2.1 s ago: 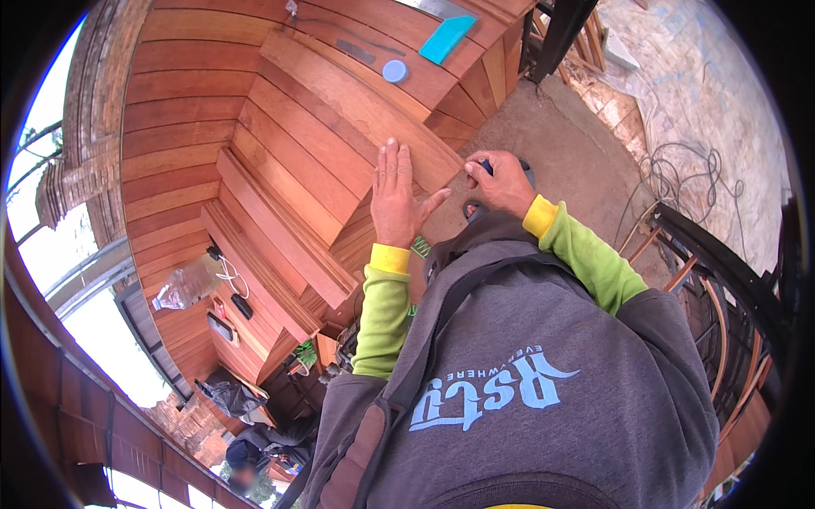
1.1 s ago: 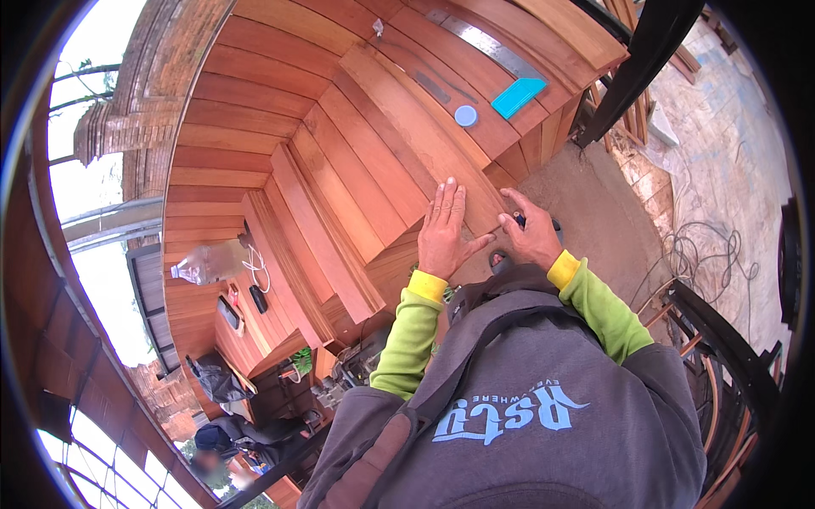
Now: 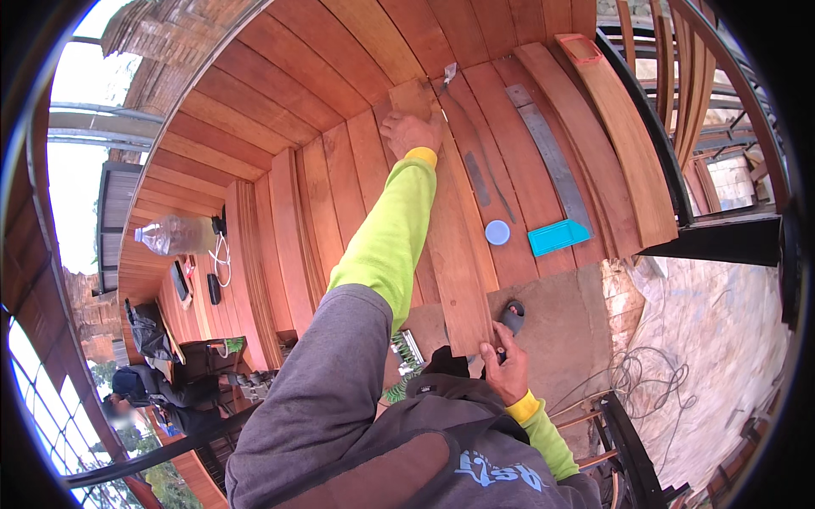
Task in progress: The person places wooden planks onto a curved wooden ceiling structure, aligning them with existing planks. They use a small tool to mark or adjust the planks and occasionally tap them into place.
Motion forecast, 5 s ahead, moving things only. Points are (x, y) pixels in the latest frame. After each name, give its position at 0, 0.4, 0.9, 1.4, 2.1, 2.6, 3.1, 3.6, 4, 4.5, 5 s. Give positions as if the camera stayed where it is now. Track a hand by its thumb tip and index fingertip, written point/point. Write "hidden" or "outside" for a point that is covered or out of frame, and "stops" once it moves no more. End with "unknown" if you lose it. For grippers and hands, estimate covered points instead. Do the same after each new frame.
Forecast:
blue utility knife: (500, 355) (502, 355) (502, 356) (500, 356) (499, 358) (501, 359) (503, 358) (505, 354) (520, 356) (515, 325) (507, 336)
left hand: (433, 117)/(393, 118) (433, 117)/(394, 118) (433, 116)/(396, 118) (430, 109)/(391, 114) (430, 105)/(389, 111) (430, 104)/(390, 110) (431, 105)/(395, 113) (430, 126)/(396, 120) (441, 136)/(410, 117) (434, 128)/(402, 107) (433, 129)/(403, 107)
right hand: (484, 345)/(494, 324) (485, 345)/(494, 324) (485, 345)/(495, 324) (483, 347)/(494, 325) (483, 349)/(493, 326) (484, 349)/(495, 326) (485, 349)/(493, 327) (486, 345)/(493, 327) (507, 342)/(508, 328) (518, 319)/(513, 317) (499, 339)/(502, 337)

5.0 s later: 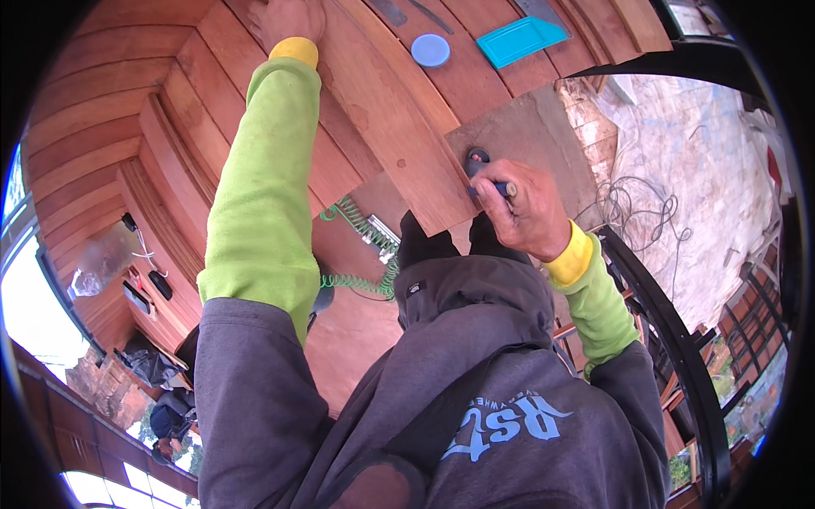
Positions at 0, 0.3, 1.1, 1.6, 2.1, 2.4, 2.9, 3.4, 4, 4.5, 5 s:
blue utility knife: (494, 190) (523, 215) (524, 242) (435, 96) (539, 250) (506, 207) outside (515, 201) (428, 84) (407, 50) outside
right hand: (484, 198)/(488, 193) (524, 220)/(522, 210) (517, 239)/(516, 233) (423, 94)/(429, 92) (531, 242)/(527, 236) (496, 206)/(495, 196) outside (514, 209)/(511, 202) (417, 82)/(422, 80) (382, 33)/(392, 38) outside

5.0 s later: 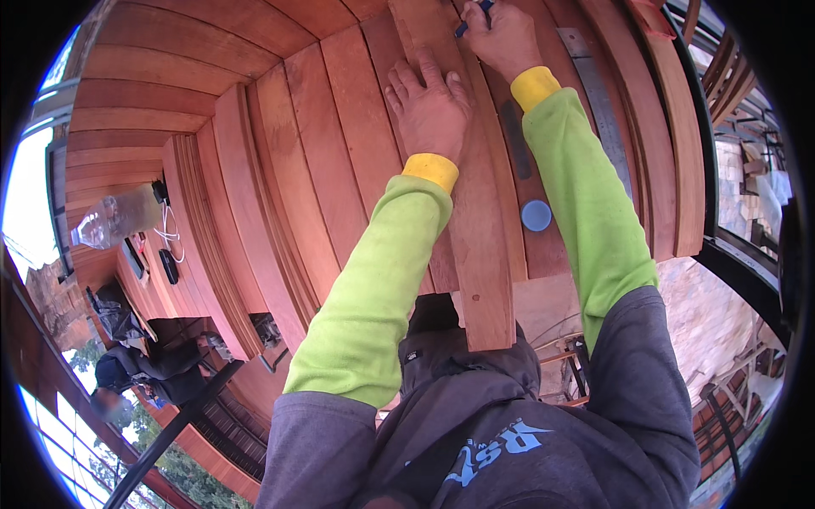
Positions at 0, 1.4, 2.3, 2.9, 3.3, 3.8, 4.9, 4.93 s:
wooden plank with a small knot: (472, 185) (471, 188) (472, 200) (466, 194) (467, 169) (391, 210) (304, 313) (303, 313)
blue utility knife: (474, 17) hidden hidden (570, 388) (549, 367) (526, 322) (514, 325) (510, 326)
left hand: (455, 79)/(417, 51) (453, 76)/(419, 47) (457, 71)/(424, 38) (446, 72)/(408, 46) (485, 107)/(407, 71) (376, 166)/(355, 147) (276, 303)/(272, 277) (276, 304)/(272, 279)
right hand: (467, 10)/(478, 17) outside (486, 46)/(492, 52) (575, 382)/(560, 381) (556, 357)/(550, 351) (525, 319)/(519, 308) (497, 306)/(496, 302) (493, 307)/(492, 304)

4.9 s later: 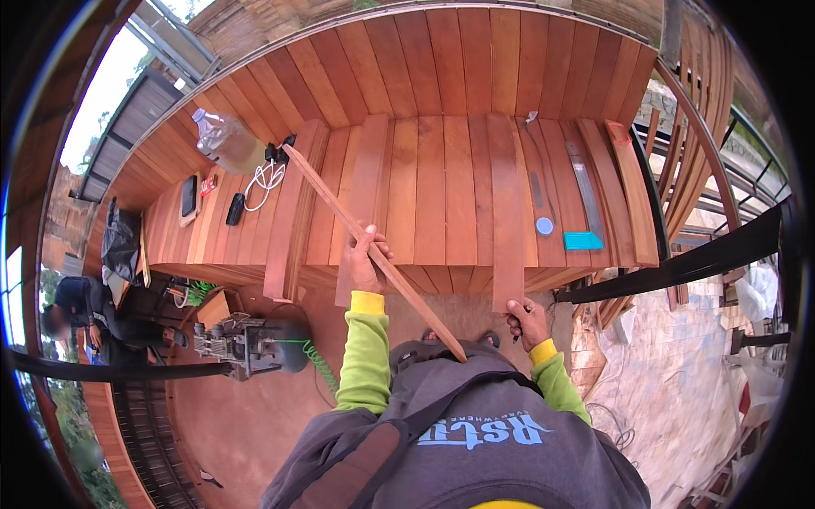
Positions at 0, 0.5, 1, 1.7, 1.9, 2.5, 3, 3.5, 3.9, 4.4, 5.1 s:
wooden plank with a small knot: (376, 253) (363, 270) (324, 305) (304, 394) (303, 389) (313, 351) (303, 359) (286, 350) (341, 269) (475, 242) (490, 229)
plain reddish wooden plank: (508, 207) (494, 211) (479, 222) (497, 199) (469, 191) (473, 201) (505, 209) (502, 215) (495, 207) (497, 207) hidden
blue utility knife: (520, 323) (507, 321) (503, 269) hidden hidden hidden hidden hidden hidden hidden (512, 331)
left hand: (369, 228)/(364, 222) (352, 245)/(353, 242) (305, 280)/(307, 278) (279, 383)/(285, 384) (283, 382)/(288, 383) (281, 338)/(289, 335) (272, 345)/(280, 344) (251, 331)/(262, 326) (326, 235)/(332, 233) (483, 188)/(458, 187) (497, 192)/(480, 192)
right hand: (509, 302)/(507, 305) (493, 302)/(488, 308) (500, 268)/(499, 262) (515, 198)/(479, 182) (510, 189)/(481, 160) (467, 223)/(489, 199) (489, 186)/(506, 186) (519, 299)/(525, 310) (507, 283)/(502, 292) (498, 340)/(493, 343) (499, 319)/(495, 313)

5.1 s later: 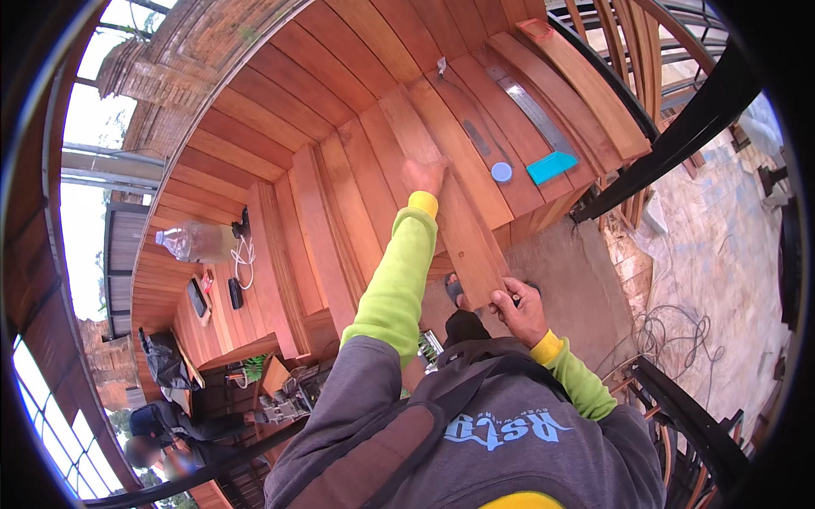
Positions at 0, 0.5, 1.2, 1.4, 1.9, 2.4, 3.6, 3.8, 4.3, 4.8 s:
blue utility knife: (514, 298) (515, 286) (510, 284) (510, 286) (544, 279) (530, 286) (523, 285) stops
left hand: (442, 160)/(427, 169) (442, 153)/(416, 159) (481, 299)/(458, 240) (477, 293)/(459, 235) (477, 287)/(462, 237) stops
right hand: (494, 293)/(490, 286) (495, 279)/(490, 274) (490, 276)/(486, 273) (490, 276)/(487, 272) (533, 266)/(526, 267) (519, 275)/(511, 272) (510, 274)/(503, 271) stops

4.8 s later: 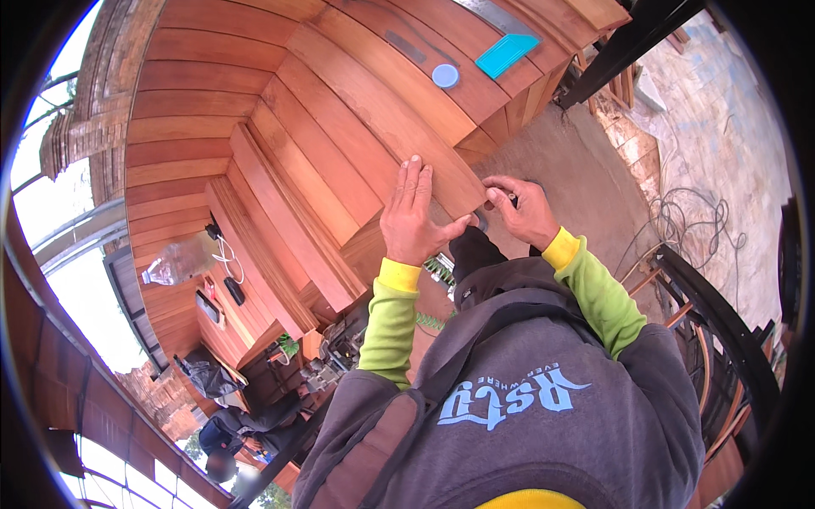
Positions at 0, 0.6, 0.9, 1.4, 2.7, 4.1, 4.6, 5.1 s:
wooden plank with a small knot: (393, 123) (392, 123) (387, 120) (387, 114) (382, 99) (378, 102) (382, 108) (382, 111)
blue utility knife: (511, 197) (511, 196) (508, 197) (510, 197) (321, 13) (313, 10) (316, 20) (385, 70)
left hand: (460, 214)/(428, 166) (463, 217)/(428, 167) (435, 169)/(396, 132) (377, 89)/(329, 64) (372, 86)/(322, 58) (370, 89)/(319, 54) (373, 87)/(320, 56) (370, 90)/(315, 60)
right hand: (491, 193)/(486, 187) (488, 192)/(486, 191) (485, 193)/(485, 191) (490, 194)/(490, 193) (313, 13)/(318, 11) (308, 8)/(319, 8) (314, 15)/(325, 14) (379, 68)/(391, 66)

